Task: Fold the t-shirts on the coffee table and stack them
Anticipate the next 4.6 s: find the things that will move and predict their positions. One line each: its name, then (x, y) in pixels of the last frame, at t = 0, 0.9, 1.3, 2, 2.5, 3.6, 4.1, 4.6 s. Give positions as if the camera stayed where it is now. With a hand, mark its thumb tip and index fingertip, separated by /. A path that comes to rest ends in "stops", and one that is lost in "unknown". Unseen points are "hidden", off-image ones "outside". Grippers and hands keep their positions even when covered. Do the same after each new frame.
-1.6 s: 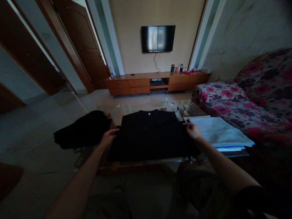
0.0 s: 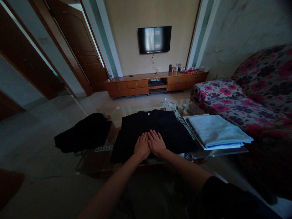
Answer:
black t-shirt: (152, 134) (151, 136) (151, 138) (151, 137) (151, 138) (151, 141) stops
left hand: (149, 142)/(149, 133) (131, 147)/(127, 137) (129, 144)/(122, 139) (142, 139)/(139, 131) (127, 140)/(123, 133) (131, 143)/(129, 135) (136, 143)/(134, 134) (130, 133)/(126, 128)
right hand: (147, 140)/(149, 132) (177, 139)/(179, 131) (178, 135)/(183, 129) (155, 137)/(157, 128) (174, 131)/(178, 124) (171, 136)/(172, 128) unknown

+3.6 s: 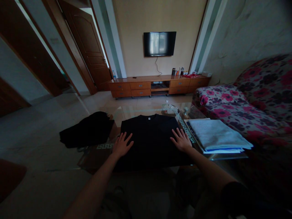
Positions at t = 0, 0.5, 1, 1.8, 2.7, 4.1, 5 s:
black t-shirt: (151, 141) (152, 141) (151, 141) (151, 145) (155, 150) stops
left hand: (133, 142)/(131, 134) (138, 143)/(136, 134) (132, 132)/(128, 128) (127, 120)/(124, 117) (114, 148)/(115, 147) (138, 157)/(137, 158) (150, 140)/(149, 134)

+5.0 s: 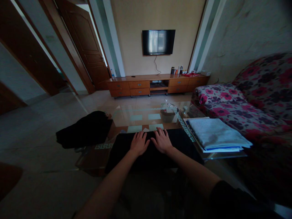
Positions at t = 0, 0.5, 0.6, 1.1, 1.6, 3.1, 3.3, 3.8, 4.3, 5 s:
black t-shirt: (153, 150) (153, 150) (153, 149) (152, 149) (152, 149) (152, 144) (151, 145) (151, 143) (151, 143) (165, 143)
left hand: (149, 140)/(148, 133) (150, 141)/(148, 132) (149, 141)/(146, 132) (134, 141)/(129, 133) (133, 140)/(129, 132) (148, 146)/(145, 138) (134, 141)/(130, 135) (124, 139)/(116, 136) (122, 142)/(117, 141) (153, 135)/(153, 132)
right hand: (152, 138)/(154, 132) (149, 139)/(151, 131) (150, 140)/(152, 132) (170, 137)/(172, 129) (171, 136)/(176, 127) (155, 146)/(154, 138) (166, 140)/(167, 132) (176, 136)/(178, 129) (178, 134)/(181, 128) (154, 125)/(150, 130)

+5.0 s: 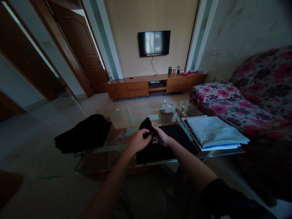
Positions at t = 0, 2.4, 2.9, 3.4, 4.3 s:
black t-shirt: (162, 144) (156, 142) stops
right hand: (151, 127)/(147, 131) (168, 131)/(168, 130) (168, 131)/(170, 131) (168, 133)/(171, 132) (158, 130)/(158, 127)

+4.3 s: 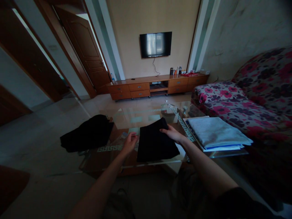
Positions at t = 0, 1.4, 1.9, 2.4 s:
black t-shirt: (156, 143) (150, 160) (152, 162) (152, 159)
left hand: (138, 135)/(137, 134) (146, 141)/(154, 142) (144, 140)/(154, 144) (147, 149)/(148, 144)
right hand: (160, 130)/(160, 127) (158, 143)/(154, 139) (154, 144)/(153, 142) (168, 157)/(165, 150)

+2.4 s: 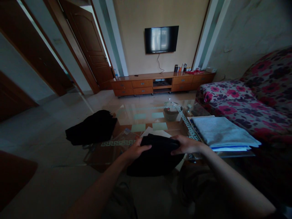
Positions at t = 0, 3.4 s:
black t-shirt: (156, 156) (165, 142)
left hand: (152, 146)/(152, 141) (148, 143)/(145, 133)
right hand: (172, 155)/(170, 148) (177, 131)/(174, 131)

